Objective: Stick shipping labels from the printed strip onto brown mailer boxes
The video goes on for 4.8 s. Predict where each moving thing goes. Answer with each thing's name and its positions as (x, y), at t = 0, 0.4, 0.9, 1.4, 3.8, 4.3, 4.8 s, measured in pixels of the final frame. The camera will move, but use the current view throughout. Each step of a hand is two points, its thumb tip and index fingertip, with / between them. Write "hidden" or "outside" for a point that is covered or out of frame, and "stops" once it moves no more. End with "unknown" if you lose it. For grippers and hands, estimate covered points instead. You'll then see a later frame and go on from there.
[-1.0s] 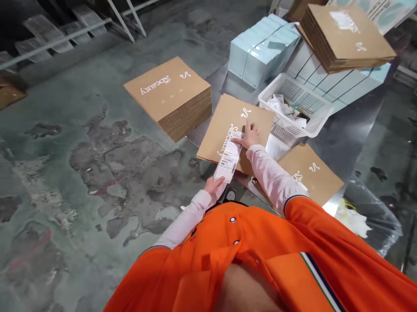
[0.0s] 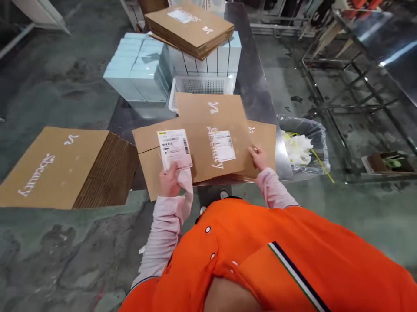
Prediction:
printed label strip with backing paper: (179, 165) (209, 174) (194, 197) (194, 212) (76, 149) (81, 165) (179, 182)
flat brown mailer box with beauty logo: (215, 137) (248, 147) (248, 147) (248, 147) hidden hidden hidden
white shipping label: (223, 146) (244, 156) (244, 156) (244, 156) hidden hidden hidden
white shipping label: (175, 148) (215, 160) (201, 186) (178, 162) (243, 151) stops
left hand: (173, 161)/(175, 159) (207, 175)/(208, 176) (181, 181)/(185, 192) (185, 209)/(192, 215) outside/(5, 141) unknown
right hand: (248, 147)/(249, 145) (215, 166)/(213, 155) (185, 176)/(186, 174) (164, 164)/(163, 148) (127, 152)/(118, 142) (136, 181)/(153, 181) (266, 161)/(250, 169)

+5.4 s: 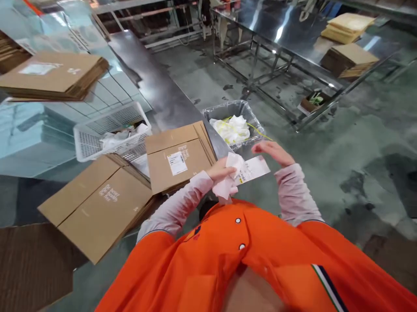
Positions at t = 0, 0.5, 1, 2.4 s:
printed label strip with backing paper: (229, 176) (244, 135) (237, 108) hidden
white shipping label with backing: (252, 170) (262, 149) (263, 122) (250, 146)
left hand: (239, 170)/(237, 163) (254, 132)/(253, 131) unknown
right hand: (258, 145)/(253, 151) (257, 132)/(255, 138) (265, 111)/(262, 117) (243, 138)/(243, 143)

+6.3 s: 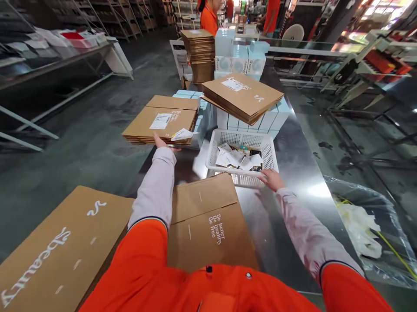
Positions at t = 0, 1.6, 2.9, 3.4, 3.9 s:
flat brown mailer box with slogan: (163, 118) (207, 128) stops
stack of flat brown mailer boxes: (163, 125) (205, 131) stops
white shipping label: (161, 121) (193, 126) stops
white plastic basket: (242, 157) (314, 200) stops
bunch of loose shipping labels: (237, 159) (265, 190) (259, 183) (237, 190) (259, 191)
right hand: (260, 176)/(260, 172) (283, 191)/(282, 197) (281, 175)/(278, 177) (277, 199)/(270, 197) (281, 189)/(278, 191)

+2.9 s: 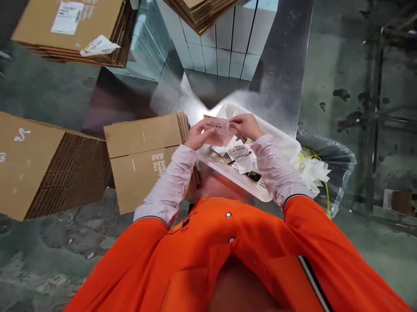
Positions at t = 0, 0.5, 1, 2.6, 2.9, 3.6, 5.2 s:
bunch of loose shipping labels: (219, 131) (188, 135) (218, 140) (204, 146) (214, 144) (214, 146) (225, 142)
left hand: (216, 129)/(213, 124) (189, 131)/(183, 130) (212, 139)/(210, 137) (200, 147)/(198, 143) (208, 145)/(209, 140) (213, 145)/(213, 139) (215, 139)/(214, 133)
right hand: (229, 122)/(228, 124) (228, 148)/(223, 146) (225, 138)/(226, 139) (238, 162)/(240, 159) unknown

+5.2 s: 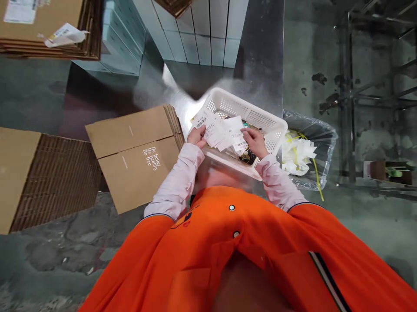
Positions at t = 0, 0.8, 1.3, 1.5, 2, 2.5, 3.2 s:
bunch of loose shipping labels: (216, 130) (226, 138) (214, 173) (209, 164) (231, 136) (229, 130) (224, 122)
left hand: (206, 126)/(203, 120) (217, 128)/(215, 120) (215, 174)/(218, 168) (209, 163)/(210, 158) (225, 136)/(225, 130) (225, 131)/(222, 124) (225, 123)/(223, 118)
right hand: (242, 134)/(241, 132) (228, 123)/(228, 124) (233, 149)/(237, 142) (233, 145)/(233, 142) unknown

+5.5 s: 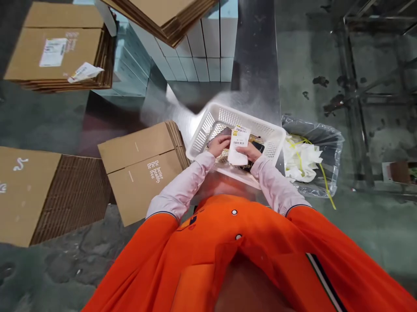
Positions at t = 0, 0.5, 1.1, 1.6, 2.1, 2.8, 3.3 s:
bunch of loose shipping labels: (239, 146) (236, 174) (230, 181) (239, 183) (223, 194) (213, 206) (207, 209)
left hand: (231, 142)/(232, 137) (231, 161)/(231, 162) (186, 149)/(208, 138) (214, 165)/(218, 156) (226, 183)/(218, 160) (225, 205)/(234, 195) (215, 208)/(219, 198)
right hand: (235, 150)/(234, 143) (235, 171)/(228, 166) (229, 187)/(220, 176) (234, 179)/(233, 168) (228, 190)/(233, 166) (241, 198)/(241, 195) (232, 208)/(238, 210)

